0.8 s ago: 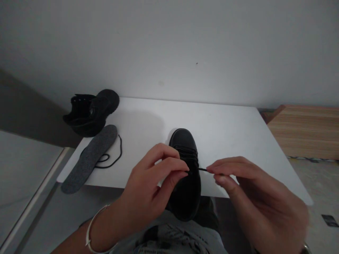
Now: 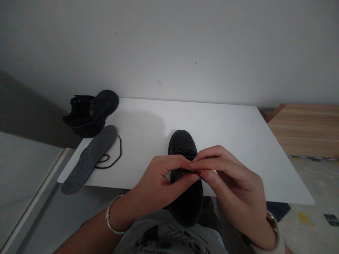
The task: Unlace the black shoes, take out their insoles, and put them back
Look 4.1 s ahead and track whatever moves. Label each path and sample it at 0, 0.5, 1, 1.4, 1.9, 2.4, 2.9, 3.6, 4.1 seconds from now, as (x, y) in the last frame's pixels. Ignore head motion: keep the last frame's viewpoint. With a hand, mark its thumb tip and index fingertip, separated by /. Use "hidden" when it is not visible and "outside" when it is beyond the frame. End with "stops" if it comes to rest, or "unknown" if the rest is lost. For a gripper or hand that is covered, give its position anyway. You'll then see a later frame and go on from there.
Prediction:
left hand: (197, 174)/(201, 176) (190, 179)/(196, 180) (185, 174)/(195, 172) (185, 175)/(194, 174) (184, 176)/(196, 175) (171, 163)/(180, 168) (201, 167)/(195, 175) (189, 166)/(190, 171) (189, 171)/(192, 176)
right hand: (199, 168)/(190, 169) (191, 165)/(182, 162) (190, 166)/(184, 163) (193, 166)/(186, 162) (200, 163)/(194, 164) (213, 169)/(210, 167) (203, 170)/(201, 170) (207, 164)/(205, 167) (204, 179)/(197, 176)

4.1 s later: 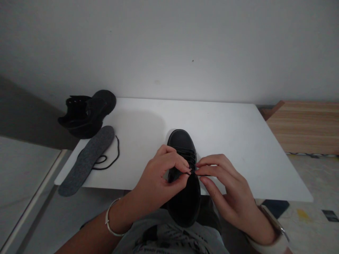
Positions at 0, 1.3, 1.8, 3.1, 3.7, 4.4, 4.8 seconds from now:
black ankle boot: (184, 179) (184, 179) (184, 179) (182, 175) (257, 125) (261, 123) (263, 123)
black shoelace: (190, 161) (185, 156) (183, 159) (264, 109) stops
left hand: (186, 171)/(189, 176) (182, 173)/(186, 173) (177, 171)/(183, 172) (157, 176)/(162, 170) (141, 175)/(147, 174) (113, 148)/(111, 140) (91, 136)/(82, 125)
right hand: (201, 179)/(194, 176) (190, 164)/(185, 165) (192, 164)/(188, 166) (182, 217)/(189, 221) (264, 142)/(272, 141) (273, 139)/(280, 131) (254, 175)/(249, 169)

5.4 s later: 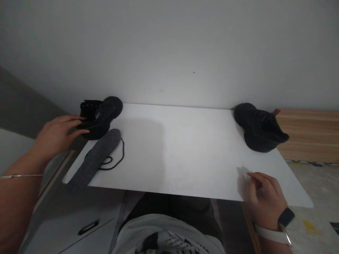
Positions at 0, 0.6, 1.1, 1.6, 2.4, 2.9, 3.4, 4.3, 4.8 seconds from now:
black ankle boot: (100, 118) (101, 98) (170, 164) (180, 168) (180, 168) (180, 168) (180, 168) (180, 168) (184, 169)
gray felt insole: (95, 159) (95, 159) (95, 159) (95, 159) (104, 153) (117, 198) (143, 192) (204, 174) (245, 185)
left hand: (90, 128)/(86, 126) (99, 121)/(92, 120) (173, 195)/(177, 191) (178, 206)/(178, 177) (110, 155)/(99, 145) (123, 197)/(124, 169) (148, 208)/(156, 180) (171, 174)/(169, 150) (179, 147)/(175, 151)
right hand: (251, 178)/(248, 175) (251, 177)/(247, 174) (251, 178)/(247, 175) (250, 178)/(247, 175) (246, 178)/(241, 174) (173, 238)/(177, 194) (190, 224)/(170, 205) (215, 196)/(209, 194) (269, 218)/(242, 189)

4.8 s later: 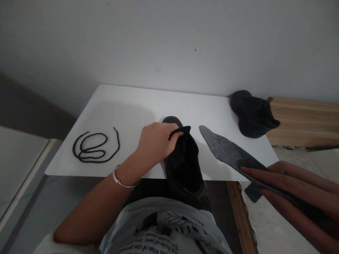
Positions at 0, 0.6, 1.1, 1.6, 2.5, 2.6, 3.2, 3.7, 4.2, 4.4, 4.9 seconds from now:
black ankle boot: (183, 155) (184, 151) (181, 151) (181, 151) (177, 149) (177, 150) (181, 152) stops
gray felt insole: (249, 167) (200, 167) (193, 163) (183, 150) (175, 146) (175, 148) (186, 153) (180, 150) (179, 148) (179, 149) (180, 154)
left hand: (179, 133)/(174, 138) (173, 136)/(182, 131) (170, 138)/(181, 130) stops
right hand: (268, 194)/(244, 171) (219, 182)/(210, 186) (205, 174)/(207, 175) (201, 166)/(198, 175) (186, 157)/(180, 145) (189, 161)/(180, 141) (201, 168)/(202, 164) (191, 161)/(191, 169) (186, 159)/(186, 164) (185, 162)/(187, 168) (197, 164)/(190, 172)

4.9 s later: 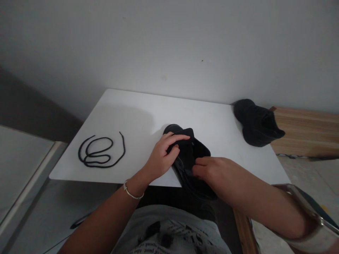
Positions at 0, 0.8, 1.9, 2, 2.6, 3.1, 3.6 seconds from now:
black ankle boot: (189, 159) (190, 159) (189, 171) stops
black shoelace: (100, 152) (100, 152) (100, 152) (100, 152) (114, 148) (121, 148) (122, 147)
left hand: (177, 145)/(189, 140) (179, 154)/(184, 135) (125, 142)/(121, 137) (97, 140)/(91, 137) (113, 135)/(110, 132) (125, 141)/(122, 136) (124, 140)/(122, 135)
right hand: (204, 173)/(198, 181) (193, 157)/(188, 157) (212, 169)/(206, 153) (215, 168)/(208, 156) (215, 172)/(207, 164) (215, 177)/(204, 172) (216, 179)/(206, 175)

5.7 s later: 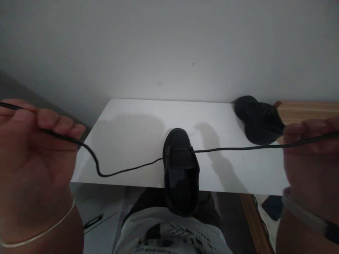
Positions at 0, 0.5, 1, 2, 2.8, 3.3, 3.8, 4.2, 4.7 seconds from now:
black shoelace: hidden hidden (177, 141) (179, 145) (179, 145) (179, 145) (181, 145) (181, 144) (188, 140)

